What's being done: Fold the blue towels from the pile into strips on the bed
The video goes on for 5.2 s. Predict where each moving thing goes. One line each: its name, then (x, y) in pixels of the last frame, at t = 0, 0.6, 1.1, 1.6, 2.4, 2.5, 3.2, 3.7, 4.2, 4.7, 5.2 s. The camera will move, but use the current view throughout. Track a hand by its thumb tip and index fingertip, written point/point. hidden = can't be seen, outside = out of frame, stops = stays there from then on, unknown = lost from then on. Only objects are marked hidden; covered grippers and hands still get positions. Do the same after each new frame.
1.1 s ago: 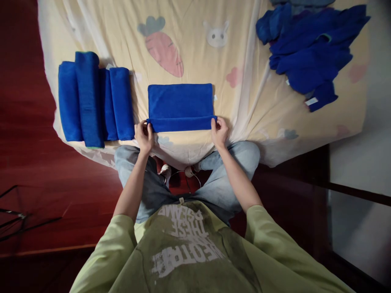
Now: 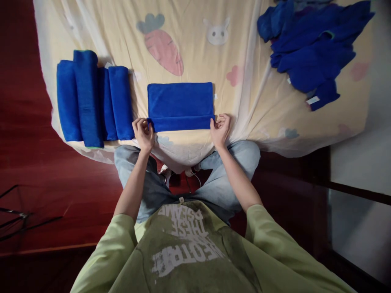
blue towel: (181, 107) (181, 107) (181, 106) (180, 117) (180, 117) (180, 117) (180, 116) (180, 116) (180, 122) stops
left hand: (150, 123)/(148, 120) (158, 129)/(156, 119) (154, 126)/(153, 119) (145, 124)/(145, 122) (147, 125)/(147, 126) (147, 125)/(147, 126) (157, 131)/(157, 124) (156, 129)/(153, 121) (147, 124)/(142, 119) (150, 129)/(152, 125) (152, 129)/(156, 125)
right hand: (213, 118)/(217, 114) (210, 126)/(204, 119) (211, 127)/(204, 118) (212, 121)/(211, 119) (211, 118)/(210, 118) (210, 118)/(210, 117) (209, 123)/(203, 119) (207, 126)/(205, 119) (211, 117)/(210, 119) (209, 119)/(210, 114) (206, 126)/(201, 122)

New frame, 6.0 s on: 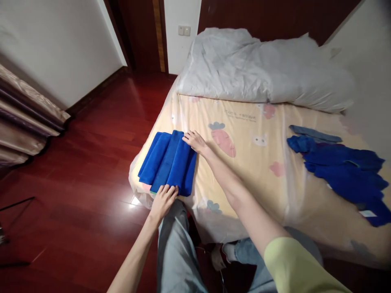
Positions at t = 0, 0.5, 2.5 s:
left hand: (174, 195)/(179, 189) (177, 214)/(185, 200) (244, 203)/(246, 198)
right hand: (187, 140)/(182, 142) (209, 162)/(198, 156) (325, 166)/(325, 162)

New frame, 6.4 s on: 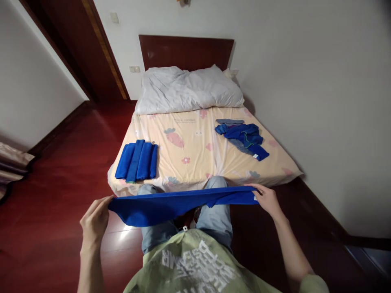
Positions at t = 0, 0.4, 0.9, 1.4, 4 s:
blue towel: (183, 202) (188, 186) (203, 164) (206, 171) (200, 168)
left hand: (109, 204)/(117, 197) (109, 180)/(115, 175) (117, 151)/(119, 147) (128, 150)/(127, 147) (163, 153)/(163, 152)
right hand: (253, 191)/(246, 187) (266, 174)/(259, 171) (287, 166)/(282, 163) unknown

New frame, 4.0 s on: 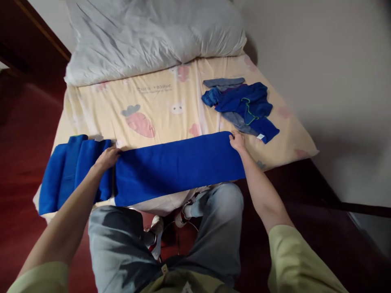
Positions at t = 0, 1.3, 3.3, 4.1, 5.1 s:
blue towel: (180, 165) (180, 157) (184, 157) (183, 157) (177, 148)
left hand: (119, 154)/(121, 151) (144, 179)/(140, 167) (172, 138)/(177, 136) (177, 130)/(178, 130) (96, 67)/(93, 67)
right hand: (229, 135)/(228, 132) (230, 157)/(230, 148) (186, 180)/(183, 181) (187, 183)/(185, 184) (258, 158)/(244, 165)

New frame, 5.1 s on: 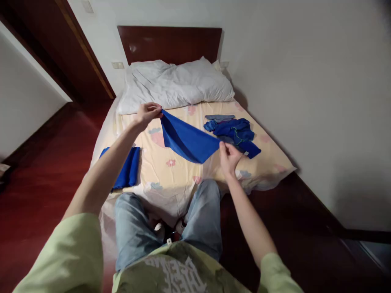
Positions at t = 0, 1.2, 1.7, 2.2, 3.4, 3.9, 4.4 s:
blue towel: (188, 140) (166, 176) (162, 128) (168, 165) (170, 168) stops
left hand: (162, 108)/(160, 108) (123, 153)/(122, 152) (118, 121)/(119, 118) (149, 185)/(149, 185) (150, 178)/(149, 180) (153, 153)/(152, 153) (154, 150)/(153, 149)
right hand: (221, 142)/(219, 150) (199, 138)/(206, 145) (193, 118)/(196, 122) (186, 178)/(192, 183) (187, 173)/(191, 178) (186, 153)/(187, 154) unknown

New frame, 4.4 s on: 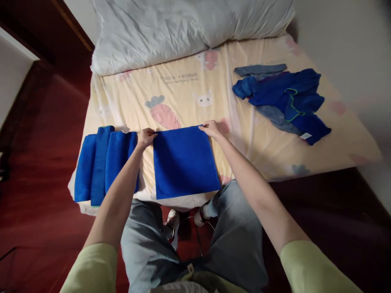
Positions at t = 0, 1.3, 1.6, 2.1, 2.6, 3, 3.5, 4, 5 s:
blue towel: (185, 161) (183, 150) (180, 149) (182, 153) (182, 151) (182, 149) (183, 147) (182, 146) (182, 151)
left hand: (157, 135)/(155, 133) (175, 140)/(171, 131) (177, 169)/(176, 155) (168, 184)/(168, 169) (161, 186)/(165, 179) (161, 185)/(165, 180) (160, 180)/(164, 176) (157, 178)/(161, 174) (154, 177)/(155, 175)

